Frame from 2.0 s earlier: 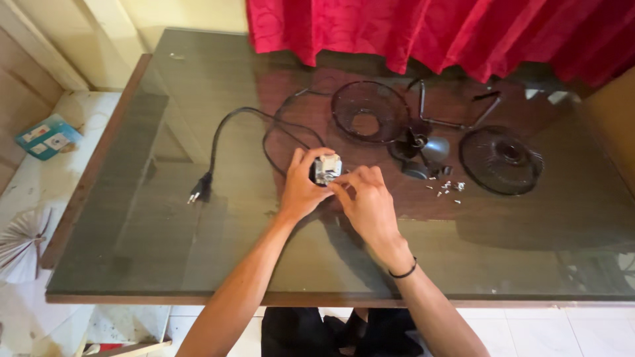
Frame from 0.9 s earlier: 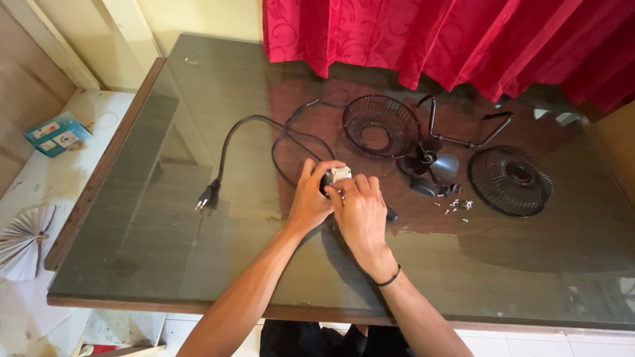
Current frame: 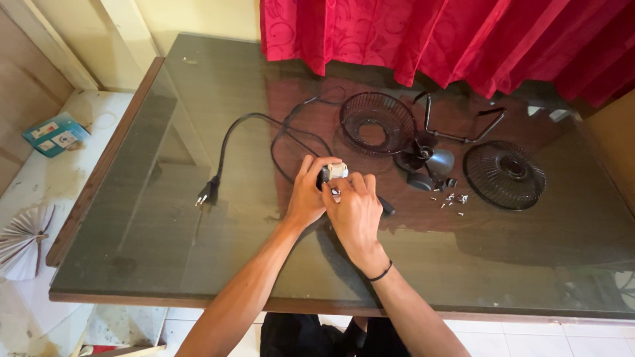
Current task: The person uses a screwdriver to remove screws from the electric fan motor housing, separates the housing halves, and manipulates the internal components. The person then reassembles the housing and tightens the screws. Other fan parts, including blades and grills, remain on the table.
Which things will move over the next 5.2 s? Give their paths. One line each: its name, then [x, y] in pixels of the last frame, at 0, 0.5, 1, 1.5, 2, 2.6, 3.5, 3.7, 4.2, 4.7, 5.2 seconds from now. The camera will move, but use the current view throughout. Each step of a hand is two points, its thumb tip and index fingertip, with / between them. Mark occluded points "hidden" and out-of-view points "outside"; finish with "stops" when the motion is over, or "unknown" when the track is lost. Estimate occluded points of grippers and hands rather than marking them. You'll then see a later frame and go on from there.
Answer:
fan motor in black housing with power cord: [332, 178] [327, 176] [323, 174] [321, 167] [321, 168] stops
black-handled screwdriver: [383, 205] [375, 199] [380, 167] [364, 192] stops
left hand: [341, 190]/[338, 161] [343, 186]/[330, 159] [339, 182]/[324, 157] [336, 174]/[322, 151] [335, 177]/[323, 151] [335, 176]/[324, 153] [336, 179]/[330, 155] [337, 181]/[333, 156] [335, 181]/[326, 142] [335, 179]/[327, 155] [333, 180]/[327, 156]
right hand: [326, 186]/[332, 186] [367, 194]/[381, 182] [378, 169]/[381, 160] [357, 192]/[361, 183] [354, 193]/[358, 184] [354, 193]/[357, 183] [357, 191]/[363, 185] [357, 190]/[364, 198] [357, 193]/[365, 189] [356, 191]/[371, 183] [356, 190]/[360, 184]

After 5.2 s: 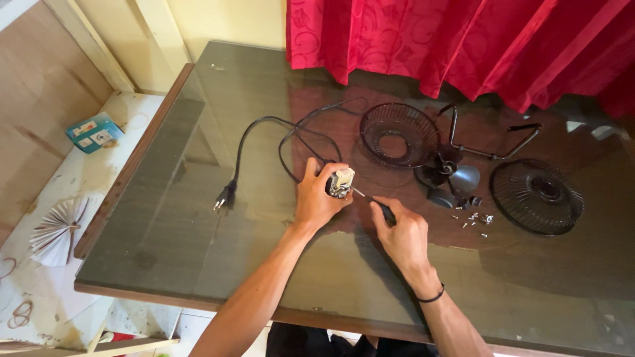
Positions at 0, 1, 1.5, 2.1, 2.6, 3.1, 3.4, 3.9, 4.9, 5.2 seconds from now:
right hand: [374, 205]/[378, 197] [369, 207]/[369, 197] [369, 207]/[370, 196] [369, 206]/[377, 200] [368, 204]/[374, 215] [370, 205]/[376, 204] [372, 202]/[372, 207] [372, 207]/[374, 202] [372, 202]/[364, 206] [367, 211]/[374, 203]

